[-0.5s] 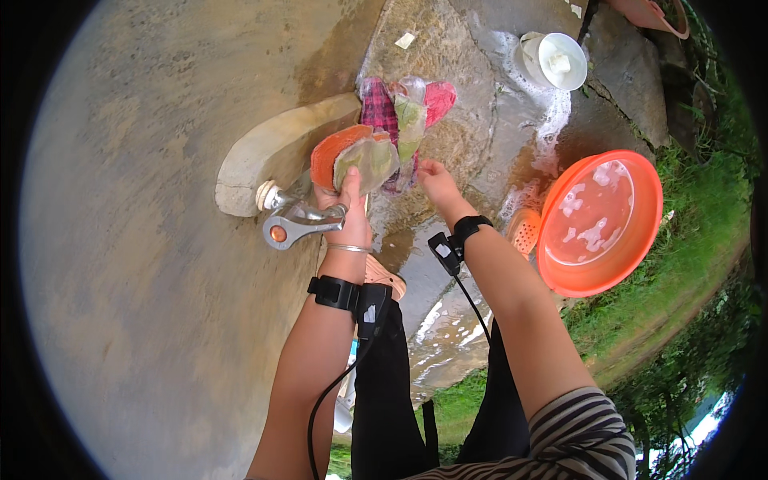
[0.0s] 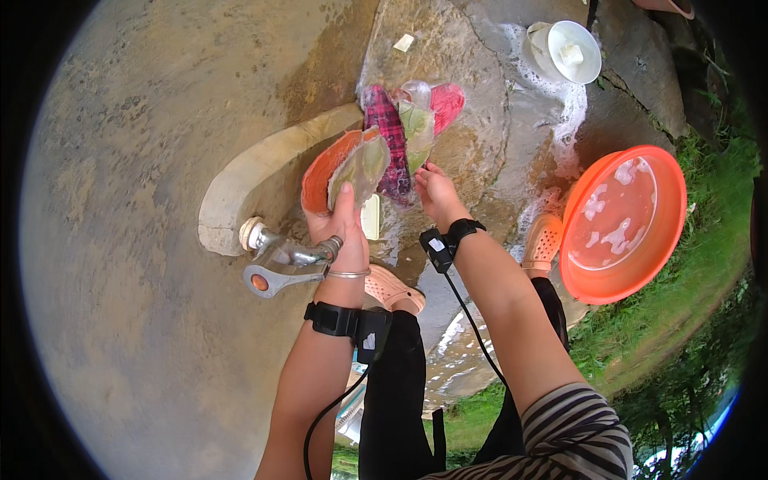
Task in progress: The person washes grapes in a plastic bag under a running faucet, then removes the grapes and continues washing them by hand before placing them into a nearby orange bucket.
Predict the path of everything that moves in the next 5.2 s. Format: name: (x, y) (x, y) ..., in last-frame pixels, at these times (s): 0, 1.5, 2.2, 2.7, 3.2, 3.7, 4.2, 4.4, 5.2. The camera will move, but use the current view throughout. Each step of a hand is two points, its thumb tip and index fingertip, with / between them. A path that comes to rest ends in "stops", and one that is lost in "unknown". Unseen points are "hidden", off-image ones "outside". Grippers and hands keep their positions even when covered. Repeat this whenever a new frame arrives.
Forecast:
stack of orange and olive insoles: (344, 170) (343, 195) (319, 214) (319, 239) (313, 238) (316, 236) (330, 252) (332, 248) (330, 244)
olive green insole: (416, 134) (367, 218) (349, 189) (351, 205) (347, 196) (358, 199) (342, 217) (352, 187) (359, 182)
left hand: (348, 183)/(325, 165) (348, 222)/(330, 214) (335, 230)/(315, 216) (330, 239)/(309, 229) (323, 233)/(319, 209) (326, 233)/(337, 217) (324, 254)/(316, 228) (324, 258)/(310, 238) (326, 251)/(317, 226)
right hand: (419, 168)/(419, 159) (365, 219)/(355, 195) (364, 202)/(353, 192) (354, 214)/(357, 208) (350, 249)/(339, 225) (357, 253)/(338, 229) (342, 220)/(346, 211) (356, 182)/(350, 191) (347, 207)/(343, 191)

